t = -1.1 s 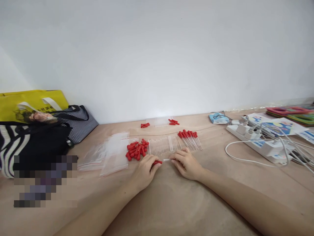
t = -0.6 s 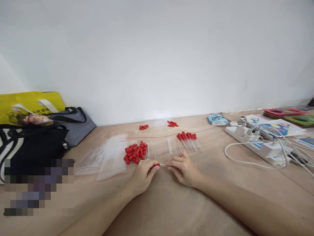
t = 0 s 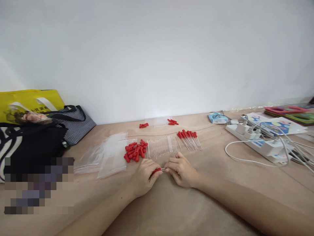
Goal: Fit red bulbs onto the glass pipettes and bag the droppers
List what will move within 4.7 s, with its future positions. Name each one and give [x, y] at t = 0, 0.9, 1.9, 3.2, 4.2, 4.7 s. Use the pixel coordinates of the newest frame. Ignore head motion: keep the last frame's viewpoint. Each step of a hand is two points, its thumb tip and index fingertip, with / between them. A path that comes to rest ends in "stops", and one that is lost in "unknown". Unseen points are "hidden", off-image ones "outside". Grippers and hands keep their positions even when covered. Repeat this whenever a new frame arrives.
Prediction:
red rubber bulb: [157, 170] [186, 129] [180, 134] stops
clear glass pipette: [166, 169] [192, 136] hidden hidden hidden hidden
clear glass pipette: hidden hidden hidden [166, 159] [163, 165] [163, 167]
left hand: [161, 170]/[160, 175] [152, 165]/[153, 157] [139, 153]/[136, 152] [152, 166]/[156, 160] [155, 166]/[156, 168] [156, 170]/[157, 173]
right hand: [167, 168]/[165, 172] [191, 138]/[188, 135] [182, 141]/[183, 143] [174, 162]/[167, 161] [168, 169]/[165, 170] [171, 166]/[168, 171]

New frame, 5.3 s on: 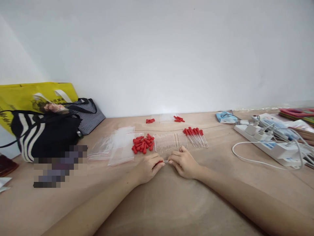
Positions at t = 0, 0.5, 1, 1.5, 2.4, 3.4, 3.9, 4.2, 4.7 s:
red rubber bulb: [160, 163] [159, 163] [192, 126] [189, 133] hidden hidden hidden hidden hidden
clear glass pipette: [168, 161] [168, 160] [197, 133] [193, 140] hidden hidden hidden hidden hidden
red rubber bulb: hidden hidden hidden hidden hidden [160, 159] [160, 156] [159, 157] [160, 166]
clear glass pipette: hidden hidden hidden hidden [181, 140] [171, 157] [171, 157] [169, 160] [170, 163]
left hand: [163, 163]/[164, 166] [165, 164]/[163, 167] [161, 162]/[163, 154] [161, 158]/[157, 165] [151, 149]/[149, 148] [162, 160]/[163, 161] [162, 159]/[164, 159] [162, 158]/[164, 159] [165, 166]/[165, 168]
right hand: [170, 161]/[169, 164] [170, 161]/[170, 163] [196, 134]/[194, 134] [191, 137]/[193, 138] [183, 141]/[186, 144] [178, 158]/[173, 158] [177, 161]/[172, 159] [175, 164]/[170, 162] [176, 162]/[172, 164]

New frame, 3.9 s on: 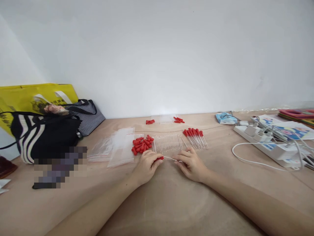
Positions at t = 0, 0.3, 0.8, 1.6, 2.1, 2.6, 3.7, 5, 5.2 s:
red rubber bulb: [160, 158] [158, 158] [160, 167] [159, 167] [182, 130] [180, 134] stops
clear glass pipette: [171, 159] [169, 161] [170, 165] [169, 165] [187, 138] hidden [186, 142] stops
left hand: [162, 160]/[164, 160] [162, 160]/[164, 161] [165, 168]/[165, 170] [166, 168]/[165, 170] [158, 161]/[158, 151] [159, 163]/[160, 157] [154, 140]/[154, 140] [158, 163]/[162, 161] [158, 159]/[161, 159]
right hand: [177, 163]/[172, 160] [174, 166]/[170, 163] [176, 164]/[172, 166] [171, 166]/[171, 169] [186, 140]/[185, 138] [184, 137]/[185, 140] [179, 153]/[179, 155] [178, 157]/[173, 157] [177, 158]/[172, 158]

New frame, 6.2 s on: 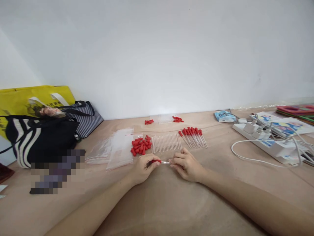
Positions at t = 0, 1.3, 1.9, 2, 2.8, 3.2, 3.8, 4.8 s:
red rubber bulb: [157, 161] [161, 153] [182, 133] [183, 133] hidden hidden hidden hidden
clear glass pipette: [167, 163] [170, 155] hidden hidden hidden hidden hidden hidden
red rubber bulb: hidden hidden hidden hidden hidden hidden [144, 129] [163, 167]
clear glass pipette: hidden hidden hidden hidden [177, 139] [177, 149] [176, 153] [174, 153]
left hand: [159, 162]/[161, 165] [158, 160]/[159, 150] [158, 163]/[160, 160] [158, 162]/[160, 161] [157, 159]/[158, 159] [144, 134]/[148, 136] [142, 131]/[144, 132] [161, 165]/[163, 166]
right hand: [172, 165]/[170, 166] [175, 156]/[174, 157] [185, 137]/[186, 138] [184, 137]/[185, 139] [179, 139]/[181, 142] [180, 151]/[182, 154] [180, 157]/[183, 159] [179, 157]/[181, 158]

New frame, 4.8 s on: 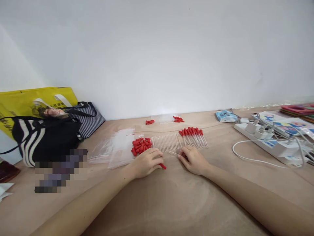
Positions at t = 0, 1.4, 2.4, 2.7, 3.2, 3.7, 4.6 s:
red rubber bulb: [163, 167] [159, 160] [160, 163] [160, 164] [163, 154] [184, 132] hidden
clear glass pipette: [174, 153] [167, 160] [166, 162] [167, 163] [171, 156] [188, 139] hidden
left hand: [161, 165]/[163, 166] [161, 160]/[161, 162] [164, 164]/[162, 166] [164, 164]/[163, 167] [159, 161]/[163, 152] [159, 163]/[162, 161] [159, 163]/[163, 162]
right hand: [180, 157]/[181, 158] [173, 160]/[171, 164] [174, 161]/[168, 163] [171, 161]/[168, 164] [174, 157]/[172, 156] [188, 137]/[188, 136] [182, 139]/[182, 141]

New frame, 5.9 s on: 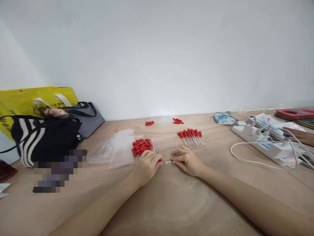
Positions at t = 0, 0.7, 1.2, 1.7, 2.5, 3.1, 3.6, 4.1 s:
red rubber bulb: [160, 161] [160, 161] [161, 159] [162, 165] [160, 168] [158, 163] [183, 130] [183, 133]
clear glass pipette: [170, 162] [172, 158] [170, 159] [169, 164] [169, 166] [168, 162] [188, 138] hidden
left hand: [161, 161]/[161, 161] [161, 162]/[162, 161] [161, 161]/[164, 160] [164, 165]/[165, 168] [166, 168]/[164, 171] [164, 164]/[162, 166] [159, 162]/[161, 156] [160, 163]/[162, 163]
right hand: [173, 162]/[170, 162] [175, 159]/[174, 160] [173, 161]/[173, 163] [173, 165]/[172, 166] [171, 166]/[172, 169] [171, 162]/[168, 163] [187, 139]/[187, 137] [186, 138]/[186, 139]

